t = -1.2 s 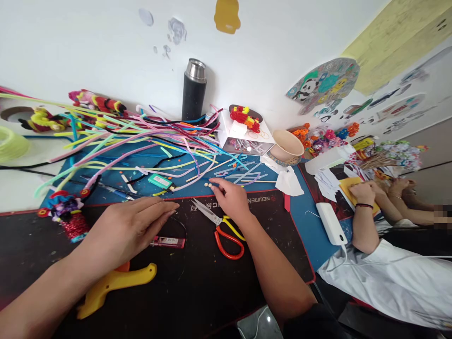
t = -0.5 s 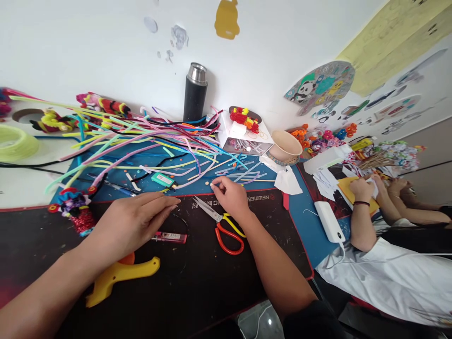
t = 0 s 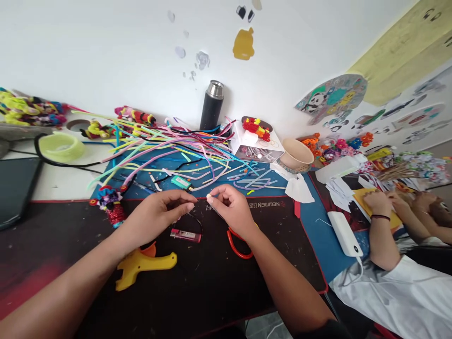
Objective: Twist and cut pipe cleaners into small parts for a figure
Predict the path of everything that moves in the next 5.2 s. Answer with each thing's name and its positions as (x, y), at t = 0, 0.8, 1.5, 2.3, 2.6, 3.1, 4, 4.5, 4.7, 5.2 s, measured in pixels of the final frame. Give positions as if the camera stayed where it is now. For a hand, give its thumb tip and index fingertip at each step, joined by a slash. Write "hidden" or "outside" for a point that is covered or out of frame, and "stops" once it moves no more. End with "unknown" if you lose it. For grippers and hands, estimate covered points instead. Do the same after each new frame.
small white bead: (208, 196) (193, 199) (192, 201) (190, 197) (187, 195) (175, 184) (180, 188) stops
thin black cord: (198, 219) (193, 220) (193, 218) (190, 215) (187, 213) (179, 202) stops
red lighter: (186, 235) (186, 235) (186, 235) (186, 235) (186, 235) (182, 235) (190, 200) (189, 200) (190, 197) (195, 203)
left hand: (197, 203)/(197, 205) (196, 203)/(190, 212) (198, 204)/(195, 198) (197, 200)/(191, 198) (192, 198)/(188, 196) (183, 186)/(175, 183) (185, 189)/(182, 188) stops
right hand: (209, 197)/(212, 197) (194, 199)/(195, 200) (192, 200)/(195, 203) (192, 197)/(194, 200) (191, 198)/(195, 201) (180, 235)/(186, 230) (187, 200)/(192, 203) (181, 199)/(185, 205) (188, 192)/(187, 204) (189, 195)/(196, 204)

